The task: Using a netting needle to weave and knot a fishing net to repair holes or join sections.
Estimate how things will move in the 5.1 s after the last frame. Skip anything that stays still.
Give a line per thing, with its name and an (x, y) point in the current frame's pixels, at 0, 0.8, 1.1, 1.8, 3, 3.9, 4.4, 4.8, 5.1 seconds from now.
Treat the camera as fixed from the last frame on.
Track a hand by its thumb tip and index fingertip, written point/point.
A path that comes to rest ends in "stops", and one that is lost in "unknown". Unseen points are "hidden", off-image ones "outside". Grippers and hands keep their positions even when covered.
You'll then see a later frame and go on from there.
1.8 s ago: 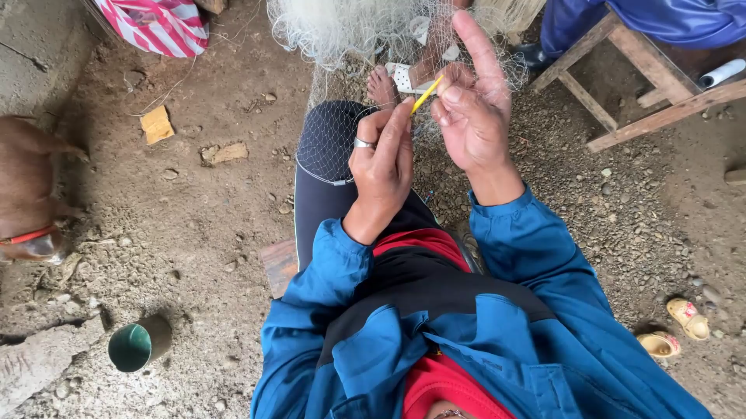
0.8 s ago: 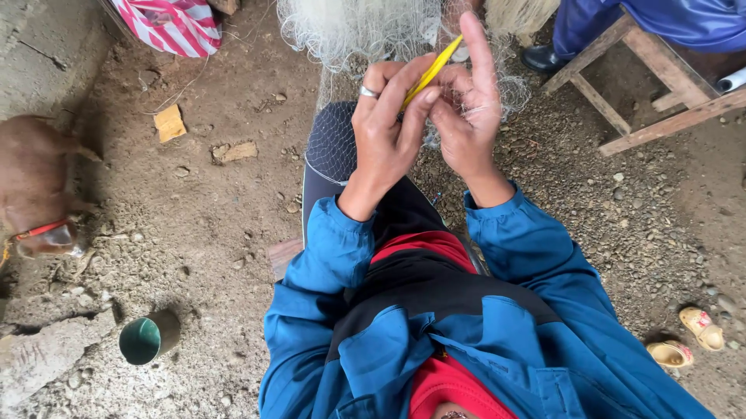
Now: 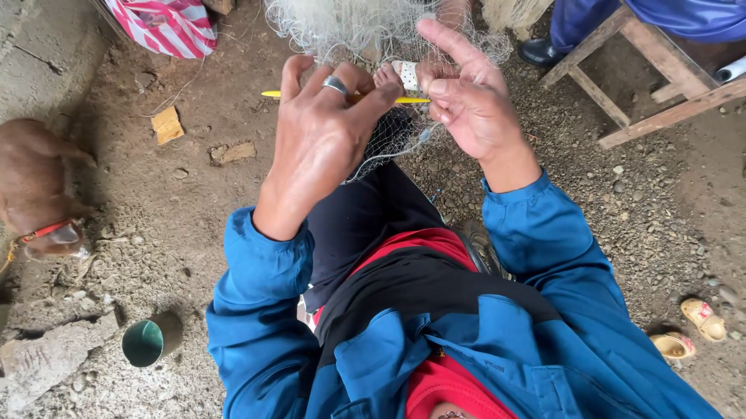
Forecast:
yellow netting needle: (350, 98) (355, 105) (392, 158) (381, 191) (454, 217) (429, 97) (442, 69) (375, 48) (358, 100)
white fishing net: (379, 52) (381, 49) (381, 66) (379, 68) (383, 67) (385, 57) (364, 35) (403, 79) (372, 48)
left hand: (381, 89)/(390, 87) (377, 92)/(393, 83) (434, 161)/(478, 162) (376, 209)/(383, 187) (417, 218)/(447, 200) (405, 115)/(420, 93) (441, 83)/(431, 57) (368, 32)/(385, 21) (385, 73)/(401, 88)
right hand: (430, 89)/(421, 23) (423, 91)/(428, 21) (422, 99)/(424, 27) (432, 93)/(440, 27) (433, 105)/(435, 34) (453, 98)/(476, 14) (421, 85)/(489, 15) (420, 88)/(438, 13) (439, 93)/(421, 23)

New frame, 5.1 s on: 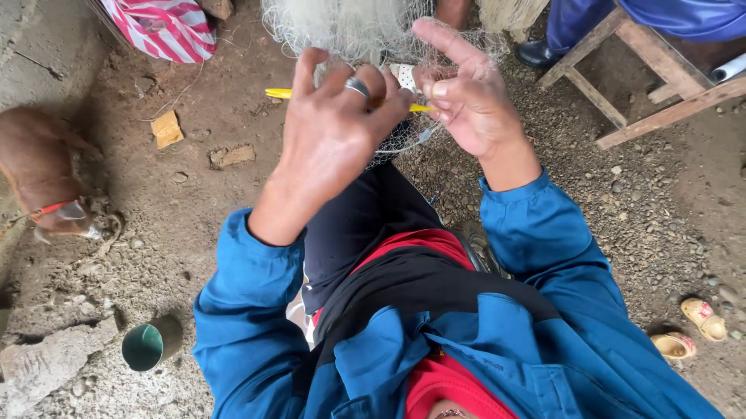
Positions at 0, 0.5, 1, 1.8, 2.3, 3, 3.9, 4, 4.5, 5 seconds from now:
yellow netting needle: (353, 100) (443, 230) (466, 258) (491, 296) (378, 73) (389, 64) (417, 88) (426, 97) (464, 279) (457, 252)
white fishing net: (367, 49) (373, 68) (373, 71) (373, 71) (385, 41) (403, 38) (381, 33) (385, 39) (385, 69) (375, 74)
left hand: (380, 73)/(395, 88) (479, 260)/(472, 255) (458, 262)/(467, 264) (477, 299)/(498, 302) (408, 62)/(419, 62) (411, 57)/(424, 59) (442, 93)/(452, 89) (442, 104)/(472, 93) (444, 278)/(458, 275) (451, 251)/(459, 256)
right hand: (433, 93)/(415, 24) (432, 96)/(426, 24) (433, 103)/(430, 31) (427, 110)/(472, 37) (454, 88)/(473, 27) (454, 83)/(469, 21) (447, 93)/(444, 28) (448, 94)/(443, 30) (454, 96)/(469, 27) (428, 109)/(457, 38)

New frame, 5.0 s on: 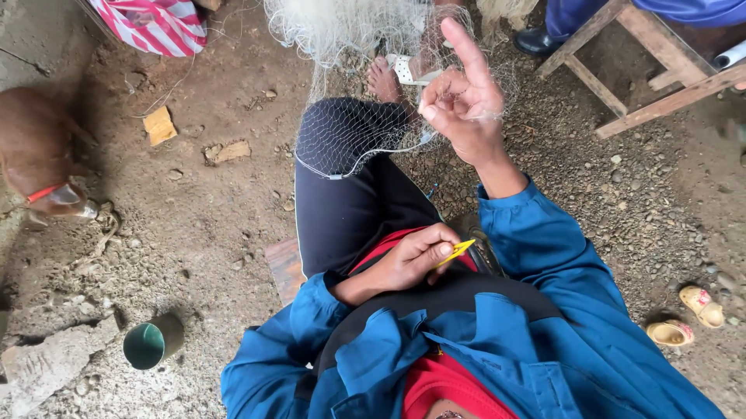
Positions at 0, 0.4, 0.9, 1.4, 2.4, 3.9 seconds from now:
yellow netting needle: (456, 250) (470, 255) (534, 333) (425, 100) (427, 71) (484, 281)
white fishing net: (367, 68) (372, 67) (366, 66) (369, 63) (356, 40) (358, 69)
left hand: (449, 249)/(458, 254) (462, 254)/(471, 259) (508, 325)/(538, 318) (404, 122)/(413, 99) (416, 83)/(418, 60) (470, 284)/(484, 277)
right hand: (423, 103)/(452, 28) (428, 101)/(450, 32) (438, 82)/(478, 22) (461, 78)/(470, 17) (422, 86)/(447, 25) (430, 96)/(448, 19)

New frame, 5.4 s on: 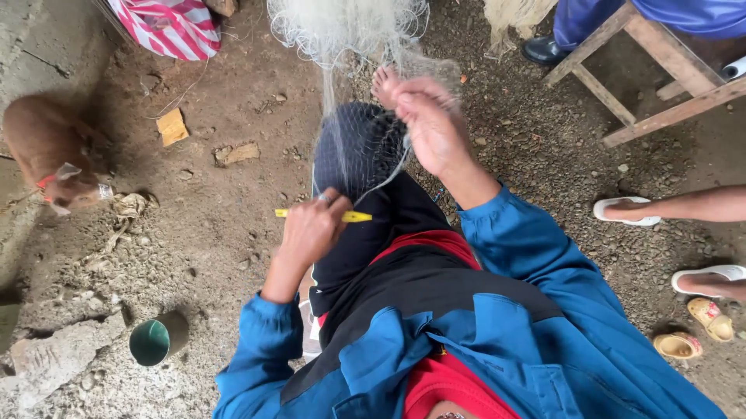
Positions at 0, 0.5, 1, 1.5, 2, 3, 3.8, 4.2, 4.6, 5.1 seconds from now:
yellow netting needle: (326, 215) (313, 135) (354, 5) (469, 3) outside (452, 28) (498, 34) (516, 18) (510, 44) (537, 172)
white fishing net: (367, 76) (372, 64) (396, 57) (438, 59) (428, 52) (441, 61) (460, 72) (461, 72) (451, 94) (411, 54)
left hand: (342, 216)/(341, 211) (312, 148)/(328, 115) (359, 30)/outside outside outside (429, 17)/(446, 9) (455, 45)/(499, 11) outside (512, 27)/(509, 34) (566, 178)/(551, 191)
right hand: (403, 98)/(401, 94) (481, 53)/(483, 52) (458, 57)/(436, 60) (525, 45)/(518, 25) (539, 42)/(540, 27) (542, 33)/(540, 32) (581, 42)/(575, 39) (582, 46)/(576, 43) (577, 41)/(570, 39) (532, 40)/(469, 39)

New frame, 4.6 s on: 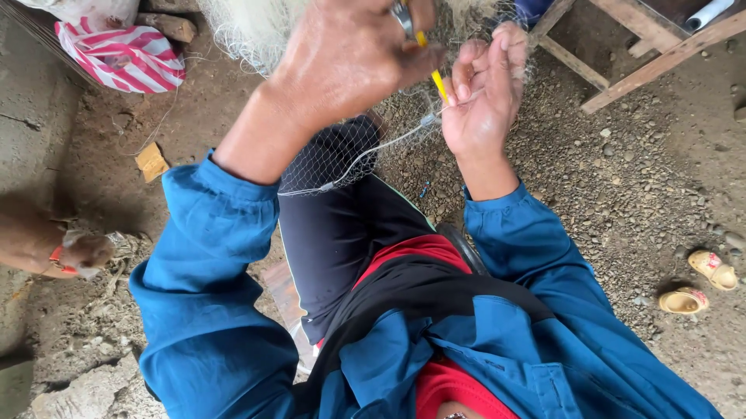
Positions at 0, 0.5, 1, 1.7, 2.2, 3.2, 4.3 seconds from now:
yellow netting needle: (429, 61) (478, 183) (592, 303) (677, 281) (695, 250) hidden (343, 128)
white fishing net: (390, 111) (346, 75) (342, 81) (340, 91) (331, 92) (306, 87) (316, 86)
left hand: (427, 43)/(425, 51) (506, 187)/(495, 201) (588, 280)/(621, 300) (670, 266)/(709, 295) (711, 238)/outside (482, 113)/(500, 90) (315, 144)/(329, 129)
right hand: (502, 41)/(496, 39) (460, 44)/(404, 48) (433, 68)/(430, 68) (444, 64)/(447, 58) (437, 76)/(450, 50) (446, 63)/(424, 51) (393, 106)/(387, 62)

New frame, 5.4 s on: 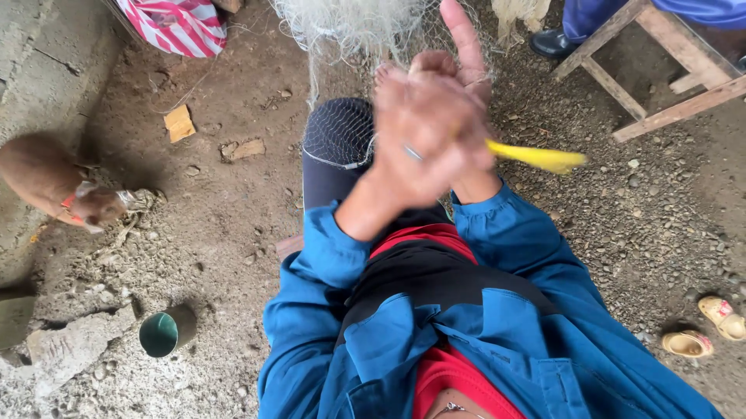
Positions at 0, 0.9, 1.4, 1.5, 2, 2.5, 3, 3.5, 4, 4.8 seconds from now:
yellow netting needle: (525, 155) (602, 320) (618, 320) (618, 323) (608, 316) (633, 260) (445, 89) (444, 83) (342, 159) (363, 154)
white fishing net: (356, 52) (367, 70) (367, 72) (366, 72) (363, 71) (379, 65) (386, 61) (385, 60) (366, 53) (349, 39)
left hand: (475, 142)/(472, 117) (556, 306)/(570, 288) (568, 307)/(584, 289) (568, 309)/(583, 294) (559, 305)/(573, 286) (567, 259)/(594, 240) (419, 117)/(430, 92) (417, 113)/(425, 89) (341, 153)/(339, 153) (351, 146)/(359, 137)
right hand: (473, 88)/(449, 12) (433, 85)/(456, 20) (448, 89)/(479, 25) (451, 88)/(483, 24) (445, 82)/(469, 15) (503, 48)/(502, 41) (502, 50)/(502, 42) (506, 48)/(504, 40) (427, 96)/(419, 97) (430, 71)/(386, 91)

